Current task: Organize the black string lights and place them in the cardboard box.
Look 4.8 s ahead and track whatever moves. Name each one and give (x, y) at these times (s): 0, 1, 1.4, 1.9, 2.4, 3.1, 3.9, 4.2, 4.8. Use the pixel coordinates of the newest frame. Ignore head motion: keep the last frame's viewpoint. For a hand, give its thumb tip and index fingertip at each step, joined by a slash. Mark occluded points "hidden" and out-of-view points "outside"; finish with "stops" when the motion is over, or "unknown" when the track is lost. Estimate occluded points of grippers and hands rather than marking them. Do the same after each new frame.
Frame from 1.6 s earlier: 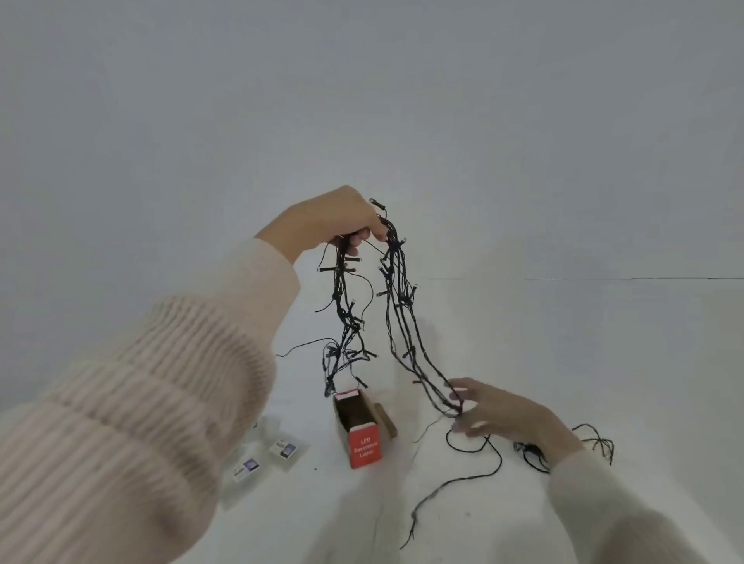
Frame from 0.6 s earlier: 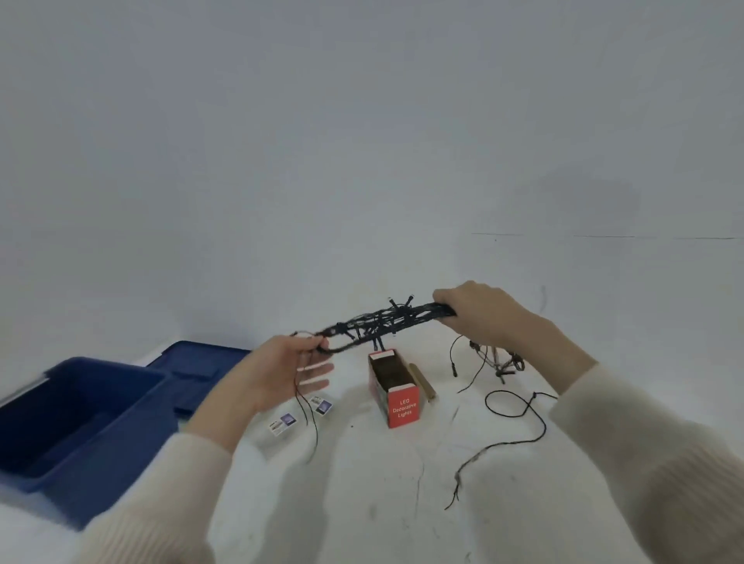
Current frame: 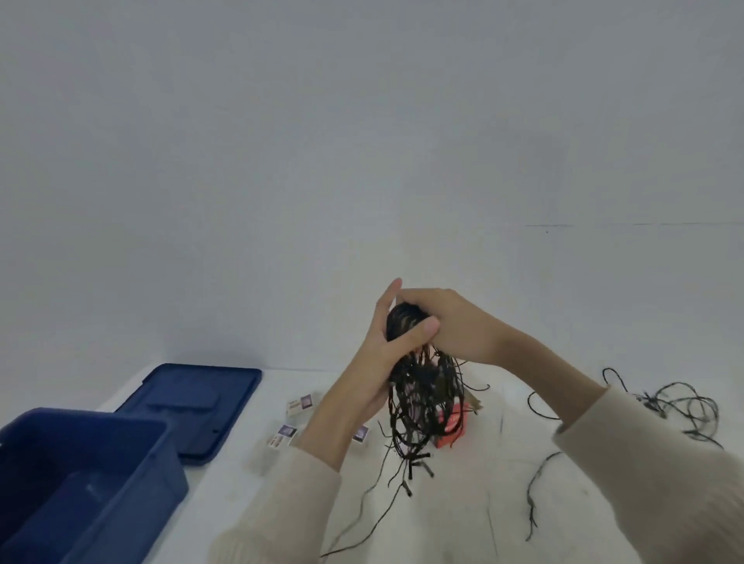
black string lights: (421, 378) (368, 356) (343, 316) (387, 329) (420, 409) (397, 421) stops
red cardboard lights box: (449, 421) (449, 421) (410, 378) (423, 438) (417, 438) (410, 443) (411, 441) (411, 445) (407, 437)
left hand: (446, 326)/(414, 279) (388, 328)/(402, 330) (349, 295)/(353, 301) (398, 315)/(398, 317) (439, 409)/(432, 406) (414, 432)/(416, 438) (365, 445)/(365, 445) (412, 411)/(415, 411) (399, 386)/(415, 392)
right hand: (422, 324)/(404, 332) (386, 352)/(374, 354) (393, 375)/(405, 358) (445, 437)/(434, 437) (441, 438)/(442, 433) (426, 416)/(424, 416) (415, 425)/(413, 430) (428, 426)/(419, 438) (411, 423)/(411, 436)

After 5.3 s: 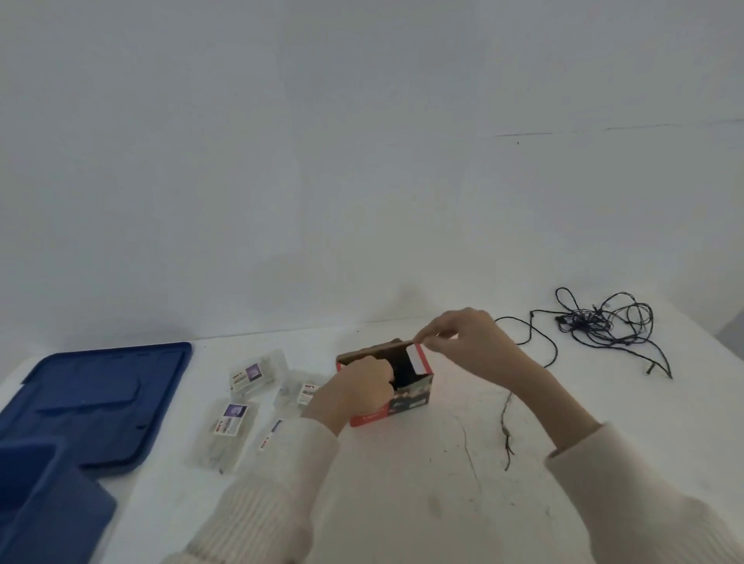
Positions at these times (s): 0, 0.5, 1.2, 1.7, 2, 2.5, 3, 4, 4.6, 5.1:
black string lights: (402, 378) (414, 382) (435, 390) stops
black string lights: (596, 322) (629, 314) (704, 396) outside outside outside outside outside outside outside
left hand: (380, 385)/(384, 396) (442, 325)/(444, 321) (675, 321)/(662, 286) outside outside (741, 118)/outside outside outside outside outside
right hand: (426, 335)/(409, 342) (568, 322)/(558, 307) (664, 304)/(676, 311) outside outside outside outside outside outside outside

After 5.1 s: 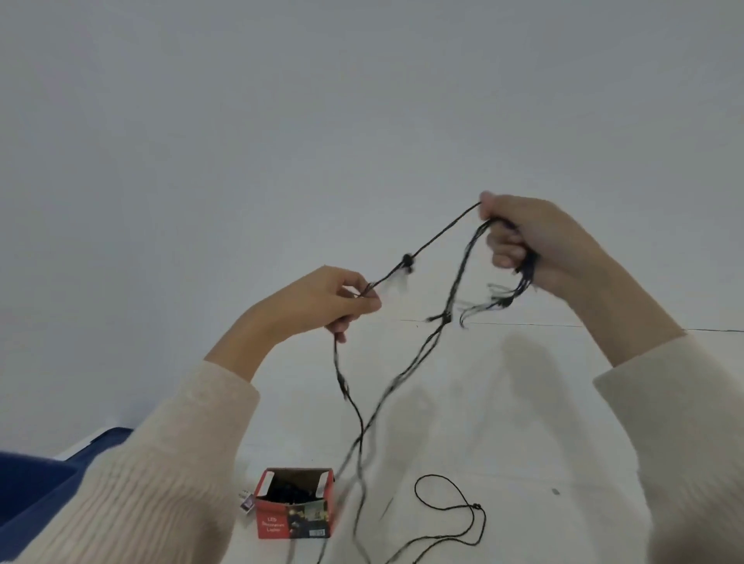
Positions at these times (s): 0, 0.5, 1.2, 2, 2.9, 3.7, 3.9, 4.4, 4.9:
black string lights: (424, 343) (442, 364) (542, 342) (429, 364) (437, 356) (541, 346) (512, 373) (439, 376) (413, 379)
left hand: (381, 300)/(379, 308) (404, 251)/(407, 268) (352, 271)/(357, 287) (400, 254)/(400, 272) (388, 266)/(390, 288) (338, 314)/(344, 334) (336, 315)/(341, 330) (410, 311)/(413, 315) (402, 268)/(413, 248)
right hand: (480, 195)/(489, 217) (400, 261)/(406, 291) (488, 235)/(497, 233) (401, 259)/(401, 277) (437, 250)/(452, 274) (539, 247)/(539, 261) (505, 272)/(503, 277) (396, 328)/(390, 321) (378, 409)/(386, 368)

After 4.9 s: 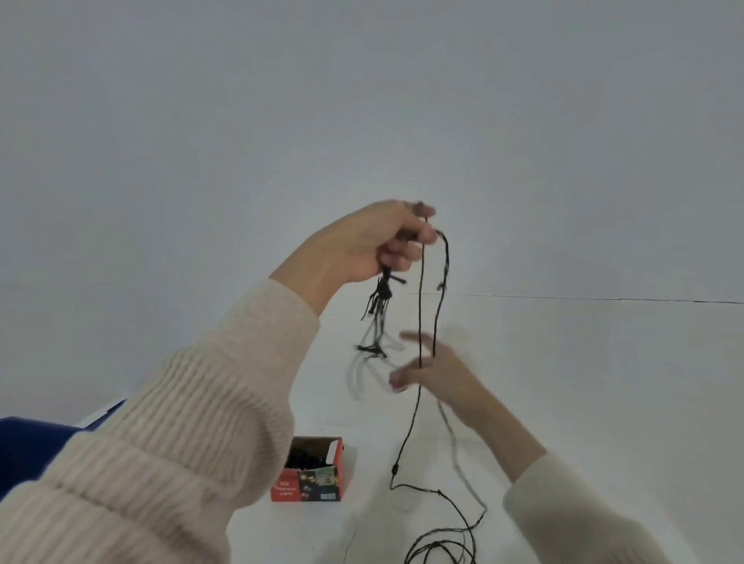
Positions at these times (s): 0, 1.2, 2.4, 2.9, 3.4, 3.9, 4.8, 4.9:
black string lights: (424, 349) (464, 306) (388, 248) (381, 331) (396, 352) (406, 326) (279, 354) (267, 359)
left hand: (415, 235)/(427, 214) (432, 190)/(440, 191) (388, 257)/(389, 271) (401, 243)/(397, 260) (419, 227)/(419, 244) (317, 289)/(321, 295) (309, 341)/(304, 350) (293, 360)/(290, 367)
right hand: (388, 379)/(396, 340) (473, 116)/(435, 111) (596, 212)/(607, 186) (465, 415)/(444, 362) (355, 328)/(351, 316) (409, 331)/(424, 358) (294, 313)/(293, 334) (291, 324)/(286, 341)

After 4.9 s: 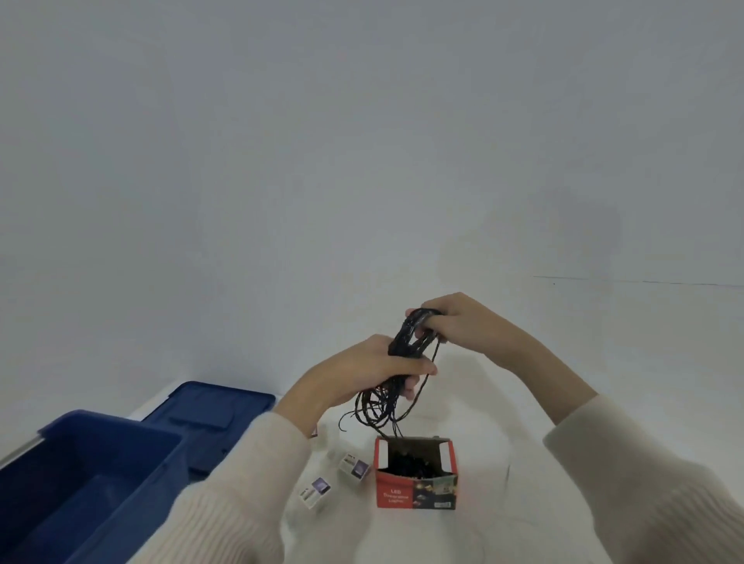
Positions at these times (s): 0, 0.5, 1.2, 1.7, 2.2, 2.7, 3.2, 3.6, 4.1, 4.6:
black string lights: (398, 363) (372, 367) (416, 409) (406, 476) (402, 467) (410, 473) (412, 472) (399, 470) (398, 467) (420, 474)
left hand: (435, 366)/(432, 375) (373, 344)/(379, 346) (415, 405)/(415, 404) (419, 478)/(424, 483) (393, 439)/(406, 430) (399, 461)/(399, 461) (393, 463)/(396, 477) (379, 419)/(388, 420) (362, 471)/(365, 443) (398, 454)/(405, 458)
right hand: (417, 319)/(416, 340) (391, 354)/(388, 354) (448, 423)/(430, 405) (419, 460)/(417, 451) (424, 455)/(423, 461) (422, 463)/(420, 473) (412, 473)/(407, 476) (409, 472)/(405, 472) (412, 458)/(398, 456) (426, 449)/(404, 445)

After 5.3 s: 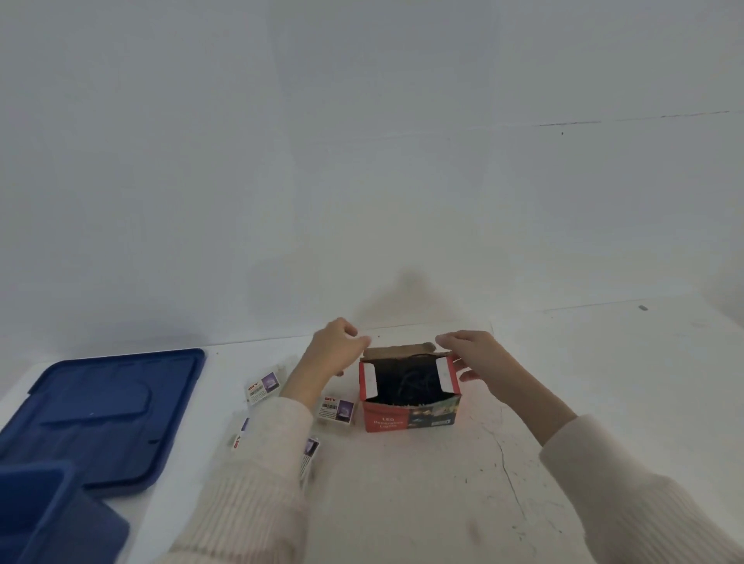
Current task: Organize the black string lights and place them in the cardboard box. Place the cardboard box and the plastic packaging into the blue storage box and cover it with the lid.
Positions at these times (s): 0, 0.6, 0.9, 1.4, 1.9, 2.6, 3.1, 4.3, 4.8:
red cardboard lights box: (409, 391) (408, 395) (414, 400) (406, 389) (388, 376) (391, 369) (391, 369) (391, 369) (377, 374)
blue plastic storage box: (52, 516) (52, 516) (52, 516) (52, 516) (52, 516) outside (380, 378) (508, 446) (507, 447)
left hand: (368, 334)/(360, 331) (395, 380)/(406, 354) (391, 389)/(406, 363) (392, 389)/(396, 366) (365, 360)/(375, 342) outside (172, 405)/(170, 363) (383, 365)/(385, 310) (382, 395)/(396, 343)
right hand: (438, 339)/(435, 344) (439, 384)/(430, 358) (448, 383)/(433, 372) (433, 410)/(431, 390) (423, 373)/(412, 346) outside/(27, 525) (467, 368)/(438, 326) (624, 417)/(602, 369) (626, 416)/(604, 368)

